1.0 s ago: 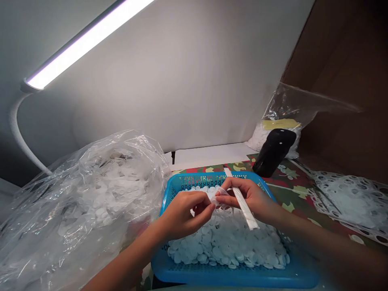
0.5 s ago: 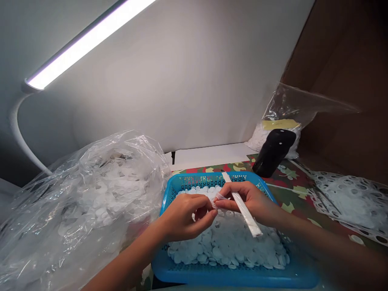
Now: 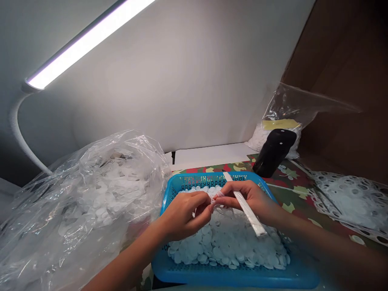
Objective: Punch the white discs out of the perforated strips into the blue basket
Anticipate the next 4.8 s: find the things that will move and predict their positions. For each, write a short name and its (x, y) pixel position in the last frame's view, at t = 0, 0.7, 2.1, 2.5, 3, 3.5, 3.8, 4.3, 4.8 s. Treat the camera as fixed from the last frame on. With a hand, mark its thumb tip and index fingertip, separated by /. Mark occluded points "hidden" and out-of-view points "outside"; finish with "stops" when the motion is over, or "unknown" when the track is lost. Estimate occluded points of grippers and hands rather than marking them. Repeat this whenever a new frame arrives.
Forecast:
white perforated strip: (241, 201) (237, 204) (243, 215) (244, 217) (241, 199) (241, 207) (241, 204) (241, 203) (242, 206)
left hand: (211, 207)/(205, 216) (208, 211)/(208, 220) (210, 218)/(200, 236) (209, 225)/(198, 241) (207, 208)/(198, 220) (218, 210)/(213, 219) (220, 214)/(215, 218) (217, 209)/(214, 206) (215, 203)/(209, 199)
right hand: (218, 201)/(220, 204) (221, 195)/(223, 205) (224, 223)/(236, 225) (230, 226)/(240, 228) (221, 199)/(228, 205) (219, 207)/(224, 215) (220, 201)/(225, 210) (219, 211)/(223, 208) (217, 212)/(223, 214)

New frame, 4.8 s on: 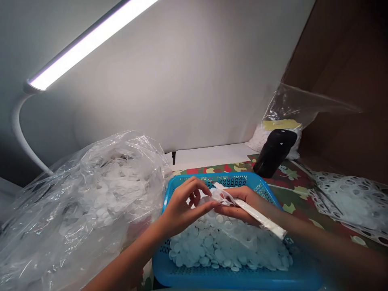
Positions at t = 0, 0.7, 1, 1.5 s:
left hand: (216, 203)/(210, 200) (216, 202)/(213, 213) (217, 205)/(218, 214) (218, 209)/(219, 216)
right hand: (218, 212)/(223, 214) (221, 209)/(223, 215) (222, 207)/(218, 216) (221, 210)/(215, 219)

